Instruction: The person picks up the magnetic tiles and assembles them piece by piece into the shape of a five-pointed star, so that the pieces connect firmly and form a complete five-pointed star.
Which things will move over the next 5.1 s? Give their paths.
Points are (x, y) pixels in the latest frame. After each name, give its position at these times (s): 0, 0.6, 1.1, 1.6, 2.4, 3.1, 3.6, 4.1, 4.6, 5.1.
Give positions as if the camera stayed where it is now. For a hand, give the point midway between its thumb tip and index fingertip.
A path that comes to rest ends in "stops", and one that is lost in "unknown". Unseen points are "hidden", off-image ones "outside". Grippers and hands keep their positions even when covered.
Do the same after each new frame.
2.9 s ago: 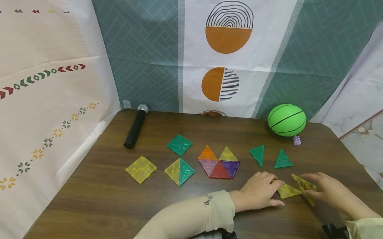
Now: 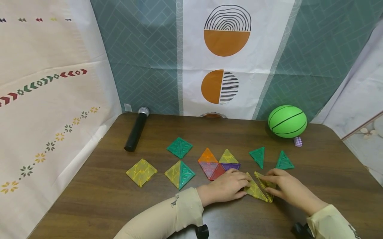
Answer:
green triangular magnetic tile: (259, 155) (259, 155) (259, 155) (259, 155) (261, 157) (258, 155) (252, 153) (249, 153) stops
green triangular magnetic tile: (284, 162) (284, 162) (284, 162) (284, 162) (283, 160) (281, 159) (274, 158) (265, 156) (257, 156) (257, 155)
left hand: (248, 190) (248, 190) (249, 180) (254, 162) (261, 161) (254, 160) (248, 158) (245, 160) stops
right hand: (261, 184) (256, 184) (260, 174) (268, 160) (274, 160) (274, 161) (268, 159) (260, 157) (254, 154) (251, 153)

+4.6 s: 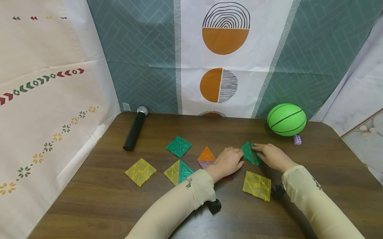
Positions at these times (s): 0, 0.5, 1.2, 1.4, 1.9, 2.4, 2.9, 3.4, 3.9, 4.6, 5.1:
multicolored five-triangle magnetic tile assembly: (211, 161) (211, 161) (211, 161) (211, 161) (211, 161) (211, 161) (218, 167) stops
left hand: (243, 159) (244, 160) (237, 150) (229, 148) (213, 157) (208, 166) (208, 170) (209, 169) (209, 168) (201, 157) (200, 155)
right hand: (253, 152) (250, 151) (246, 147) (243, 146) (235, 152) (232, 159) (228, 163) (227, 164) (228, 161) (232, 159) (232, 160)

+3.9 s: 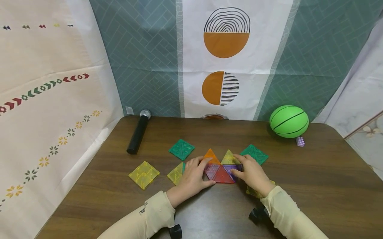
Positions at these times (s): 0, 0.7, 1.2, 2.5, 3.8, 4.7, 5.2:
left hand: (212, 171) (204, 159) (203, 158) (201, 154) (206, 158) (216, 166) (214, 166)
right hand: (231, 163) (235, 161) (235, 162) (237, 157) (234, 160) (231, 159) (229, 161)

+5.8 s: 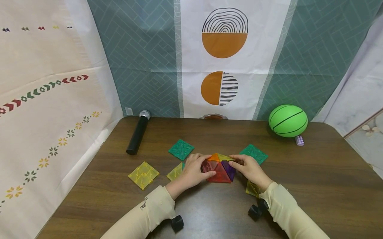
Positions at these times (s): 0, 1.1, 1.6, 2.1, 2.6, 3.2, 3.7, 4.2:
multicolored five-triangle magnetic tile assembly: (219, 167) (216, 163) (216, 163) (208, 164) stops
left hand: (212, 164) (211, 161) (211, 161) (205, 154) (193, 147) (182, 148) stops
right hand: (228, 160) (226, 160) (227, 160) (226, 155) (216, 146) (194, 143) (189, 145) (186, 148)

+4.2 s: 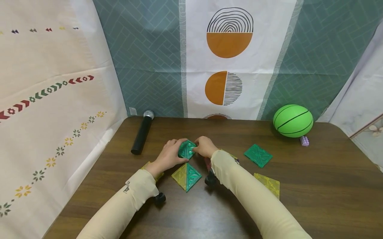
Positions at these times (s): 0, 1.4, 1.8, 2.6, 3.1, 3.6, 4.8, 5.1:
green triangular magnetic tile: (254, 155) (254, 155) (254, 155) (254, 155) (254, 155) (254, 155) (254, 155) (263, 155)
green diamond of two magnetic tiles: (187, 149) (195, 141) (202, 143) (209, 147) (211, 149) (215, 150) stops
left hand: (186, 150) (185, 136) (193, 139) (201, 143) (201, 145) (208, 135) (253, 153) (256, 156)
right hand: (191, 147) (201, 134) (207, 137) (213, 142) (213, 144) (221, 138) (259, 145) (263, 151)

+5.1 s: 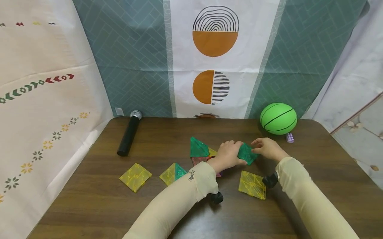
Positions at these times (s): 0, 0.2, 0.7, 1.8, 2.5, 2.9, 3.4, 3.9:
green triangular magnetic tile: (245, 154) (246, 154) (247, 155) (238, 146) (221, 143) (216, 144) stops
green triangular magnetic tile: (251, 153) (252, 154) (252, 154) (246, 145) (228, 145) (223, 146) (222, 149) (221, 150)
left hand: (244, 154) (246, 156) (247, 156) (232, 136) (216, 136) (212, 137) (213, 140) (215, 137)
right hand: (250, 149) (251, 150) (251, 153) (249, 143) (232, 142) (226, 144) stops

